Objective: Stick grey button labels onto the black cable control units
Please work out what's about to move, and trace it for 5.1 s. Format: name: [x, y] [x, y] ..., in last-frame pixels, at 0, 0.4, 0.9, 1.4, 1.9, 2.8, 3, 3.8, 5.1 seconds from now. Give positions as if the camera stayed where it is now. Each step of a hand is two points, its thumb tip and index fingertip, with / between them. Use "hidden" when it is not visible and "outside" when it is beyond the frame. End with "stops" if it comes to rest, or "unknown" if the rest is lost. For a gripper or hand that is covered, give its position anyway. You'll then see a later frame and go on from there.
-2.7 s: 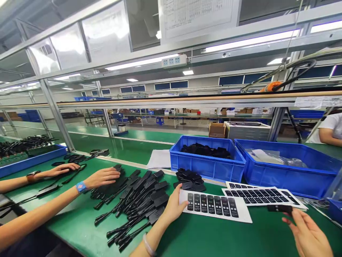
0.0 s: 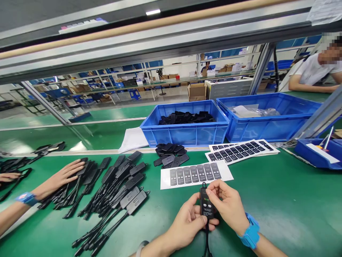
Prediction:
white label backing sheet: [196, 174] [196, 174] [196, 174] [196, 174] [196, 174] [195, 175] [196, 181] [191, 181] [191, 181]
black cable control unit: [207, 203] [207, 204] [197, 195] [197, 194] [225, 191] [275, 185] stops
black cable control unit: hidden hidden hidden hidden hidden hidden hidden [132, 160] [205, 201]
grey button label: [207, 203] [207, 203] [197, 195] [197, 192] [225, 189] [275, 184] stops
grey button label: [215, 171] [215, 171] [215, 171] [215, 171] [215, 171] [220, 170] [226, 165] [217, 172] [205, 201]
left hand: [211, 216]/[208, 196] [212, 217]/[209, 200] [195, 192]/[197, 188] [199, 195]/[198, 188] [199, 205]/[196, 185] [196, 204]/[194, 185] [163, 182]/[166, 170] [137, 161]/[128, 157] [207, 213]/[205, 197]
right hand: [207, 189]/[208, 193] [207, 189]/[208, 190] [197, 205]/[196, 179] [200, 196]/[197, 181] [242, 178]/[238, 166] [227, 167]/[226, 166] [234, 165]/[232, 163] [225, 172]/[223, 169] [203, 191]/[203, 191]

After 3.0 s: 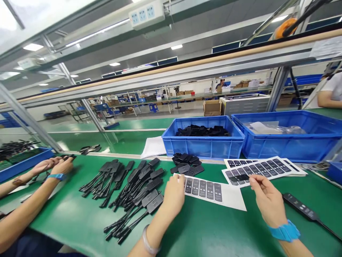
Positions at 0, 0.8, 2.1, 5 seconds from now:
black cable control unit: hidden [156, 163] [220, 209] [248, 204]
grey button label: [242, 178] [232, 183] [220, 208] hidden
left hand: [179, 188]/[182, 177] [159, 165]/[152, 161] [222, 221]/[220, 208] [204, 208]/[207, 197]
right hand: [250, 178]/[248, 177] [240, 184]/[238, 182] [218, 200]/[218, 201] [257, 213]/[242, 193]

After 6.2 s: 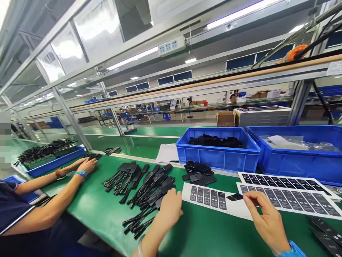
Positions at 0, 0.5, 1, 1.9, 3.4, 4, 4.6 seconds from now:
black cable control unit: [161, 202] [204, 203] [227, 209] [230, 210] [223, 205] [221, 207] [247, 220]
grey button label: [234, 197] [233, 203] [232, 210] [230, 215] [222, 208] [221, 208] hidden
left hand: [179, 214]/[179, 197] [206, 210]/[203, 191] [231, 227]/[222, 208] [232, 236]/[228, 213] [224, 209]/[222, 207] [225, 212]/[221, 209] [232, 235]/[228, 207]
right hand: [246, 198]/[245, 198] [242, 201]/[241, 203] [234, 200]/[235, 206] [229, 205]/[231, 209] [223, 216]/[219, 196] [224, 216]/[218, 197] [252, 229]/[242, 206]

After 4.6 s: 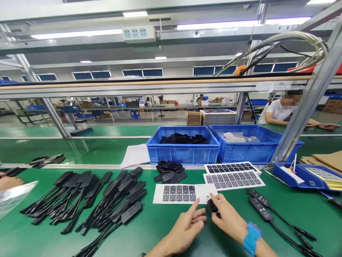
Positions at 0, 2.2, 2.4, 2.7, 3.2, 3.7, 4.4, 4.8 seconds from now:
black cable control unit: [213, 206] hidden hidden [253, 212] stops
black cable control unit: hidden hidden [186, 211] [193, 215] [195, 215] [196, 215] [190, 212] [189, 212]
grey button label: [192, 193] hidden [197, 205] [195, 213] [195, 214] [196, 215] [190, 211] [189, 209]
left hand: [202, 225]/[198, 199] [124, 227]/[127, 230] [192, 226]/[192, 204] [193, 235]/[194, 211] [197, 234]/[197, 212] [197, 235]/[196, 213] [188, 211]/[190, 208] [192, 213]/[190, 209]

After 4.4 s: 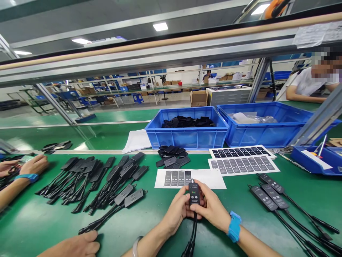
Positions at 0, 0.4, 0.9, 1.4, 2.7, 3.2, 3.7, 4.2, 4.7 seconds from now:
black cable control unit: [194, 196] [194, 196] [208, 191] [254, 197] stops
black cable control unit: hidden hidden hidden hidden hidden hidden [138, 167] [184, 185] [198, 195]
grey button label: [194, 195] [194, 193] [207, 189] [254, 197] stops
grey button label: [188, 177] [188, 177] [188, 177] [188, 177] [195, 199] [196, 196] [197, 193] [201, 186] [199, 194]
left hand: [193, 194]/[195, 190] [197, 197]/[195, 191] [195, 198]/[195, 181] [184, 196]/[182, 181] [124, 211]/[133, 211] [97, 177]/[91, 177] [142, 170]/[138, 166] [190, 189]/[186, 183] [199, 211]/[197, 191]
right hand: [193, 207]/[192, 181] [197, 198]/[191, 181] [210, 198]/[205, 177] [204, 181]/[199, 177] [199, 187]/[200, 192] unknown

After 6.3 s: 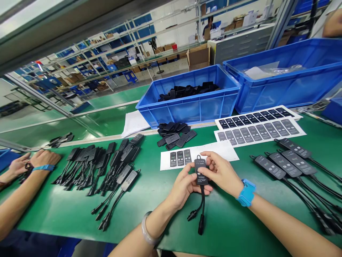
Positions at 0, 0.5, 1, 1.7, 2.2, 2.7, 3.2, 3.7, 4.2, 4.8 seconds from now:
black cable control unit: [201, 172] [197, 171] [203, 164] [264, 172] stops
black cable control unit: hidden hidden hidden hidden [130, 180] [138, 180] [196, 166] [203, 172] stops
grey button label: [201, 171] [197, 170] [201, 162] [264, 172] stops
grey button label: [188, 156] [188, 156] [188, 156] [188, 156] [192, 156] [198, 165] [210, 161] [203, 171] stops
left hand: [199, 174]/[200, 168] [200, 170]/[198, 166] [196, 167]/[196, 156] [177, 169]/[181, 160] [173, 171]/[177, 158] [139, 183]/[134, 176] [202, 176]/[197, 162] [205, 188]/[204, 168] [207, 185]/[205, 168] [203, 183]/[202, 170]
right hand: [200, 169]/[200, 155] [201, 171]/[195, 154] [203, 169]/[199, 148] [198, 153]/[196, 149] [200, 156]/[201, 156] [207, 161]/[207, 162] [216, 152]/[217, 156] [204, 163]/[207, 163] [204, 165]/[207, 164] [203, 167]/[205, 156]

